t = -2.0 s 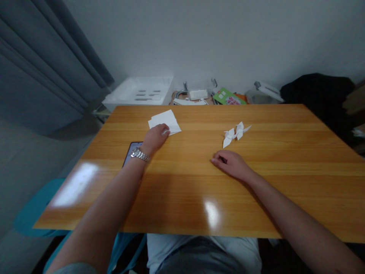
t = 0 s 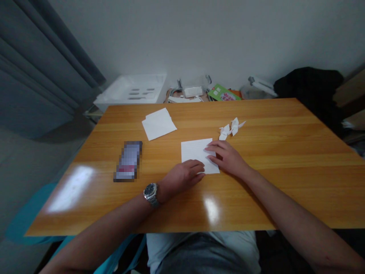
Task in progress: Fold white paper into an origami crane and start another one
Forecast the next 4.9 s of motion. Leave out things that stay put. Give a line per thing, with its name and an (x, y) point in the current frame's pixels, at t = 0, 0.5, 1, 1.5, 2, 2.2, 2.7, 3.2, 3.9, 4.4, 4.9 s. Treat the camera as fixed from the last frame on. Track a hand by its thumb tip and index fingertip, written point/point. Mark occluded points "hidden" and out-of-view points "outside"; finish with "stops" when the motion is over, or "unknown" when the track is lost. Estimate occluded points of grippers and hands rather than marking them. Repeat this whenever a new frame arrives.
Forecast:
left hand: (204, 175)/(205, 174) (186, 148)/(190, 147) (179, 142)/(181, 143) (182, 142)/(180, 139) (198, 160)/(195, 145) (198, 161)/(195, 145) (198, 160)/(194, 145) (196, 160)/(194, 145) (194, 159)/(194, 145) (188, 155)/(185, 141) (198, 167)/(194, 147)
right hand: (209, 156)/(205, 151) (208, 158)/(204, 154) (210, 159)/(206, 155) (213, 154)/(210, 150) (202, 158)/(201, 144) (197, 160)/(197, 143) (197, 159)/(198, 144) (199, 156)/(201, 141) (198, 158)/(200, 142) stops

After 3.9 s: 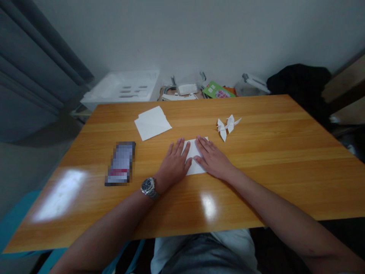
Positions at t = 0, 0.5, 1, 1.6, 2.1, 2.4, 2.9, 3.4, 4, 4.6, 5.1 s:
left hand: (191, 159)/(190, 144) (184, 155)/(181, 140) (195, 167)/(191, 146) (192, 167)/(188, 145) (191, 167)/(188, 145) (192, 172)/(193, 152) (190, 165)/(189, 159) (189, 160)/(191, 154) (190, 155)/(190, 153) (190, 155)/(191, 146) (191, 155)/(192, 148)
right hand: (195, 157)/(196, 141) (194, 159)/(195, 142) (195, 159)/(196, 142) (201, 166)/(195, 155) (203, 171)/(199, 160) (203, 170)/(199, 160) (203, 172)/(198, 160) (204, 159)/(201, 159) (202, 153)/(202, 153) (201, 154)/(200, 147) (201, 154)/(201, 147)

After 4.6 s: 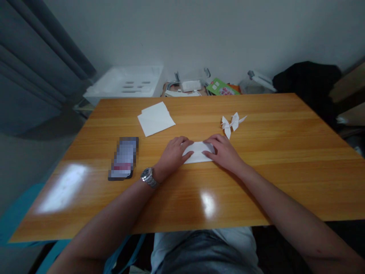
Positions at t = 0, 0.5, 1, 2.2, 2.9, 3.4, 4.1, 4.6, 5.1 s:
right hand: (204, 151)/(203, 144) (204, 152)/(204, 145) (205, 152)/(206, 148) (207, 146)/(208, 147) (207, 146)/(208, 149) stops

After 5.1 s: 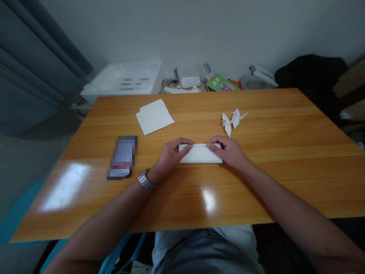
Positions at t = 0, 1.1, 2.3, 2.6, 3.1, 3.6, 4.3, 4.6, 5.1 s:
white square paper sheet: (201, 154) (200, 153) (200, 153) (200, 154) (202, 160) (202, 154) (204, 163) (206, 165) (205, 156)
left hand: (191, 146)/(193, 145) (191, 146)/(192, 145) (191, 145)/(192, 145) (191, 145)/(192, 146) (195, 151)/(196, 151) (193, 144)/(191, 144) (196, 149)/(192, 152) (197, 150)/(194, 153) (193, 144)/(195, 148)
right hand: (207, 145)/(207, 148) (207, 145)/(207, 148) (207, 145)/(208, 148) (207, 146)/(207, 148) (204, 153)/(203, 155) (206, 147)/(206, 150) (203, 152)/(204, 157) (202, 154)/(204, 158) (205, 146)/(206, 150)

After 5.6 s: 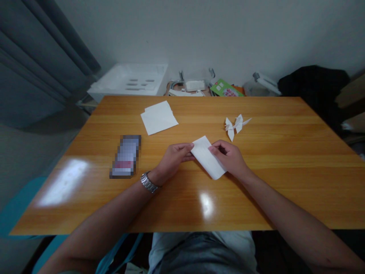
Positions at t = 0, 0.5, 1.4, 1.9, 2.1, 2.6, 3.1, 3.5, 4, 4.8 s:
white square paper sheet: (209, 158) (211, 153) (211, 152) (211, 152) (211, 152) (209, 153) (209, 154) (208, 155) (207, 157) (204, 172)
left hand: (195, 145)/(198, 150) (194, 144)/(199, 147) (193, 144)/(188, 144) (191, 142)/(188, 150) (193, 145)/(189, 149) (195, 145)/(193, 148) (195, 145)/(192, 149) (196, 145)/(190, 150) (195, 145)/(192, 147) (200, 151)/(198, 154)
right hand: (209, 147)/(210, 151) (214, 144)/(215, 148) (214, 143)/(215, 148) (214, 143)/(215, 148) (214, 143)/(215, 148) (213, 145)/(214, 149) (212, 146)/(213, 150) (211, 146)/(213, 151) (209, 147)/(210, 152) (202, 156)/(205, 161)

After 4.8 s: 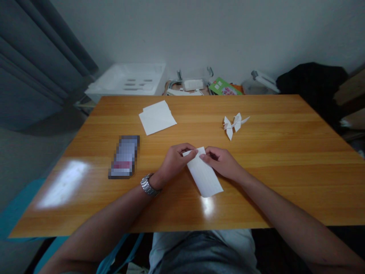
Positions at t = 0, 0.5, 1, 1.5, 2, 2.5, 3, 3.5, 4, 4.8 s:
white square paper sheet: (203, 172) (205, 161) (206, 161) (203, 159) (206, 155) (205, 156) (206, 154) (207, 152) stops
right hand: (200, 155)/(204, 161) (207, 145)/(212, 154) (207, 146)/(212, 153) (206, 148)/(209, 156) (208, 146)/(212, 155) (208, 146)/(212, 154) (209, 144)/(213, 153) (210, 143)/(214, 153) stops

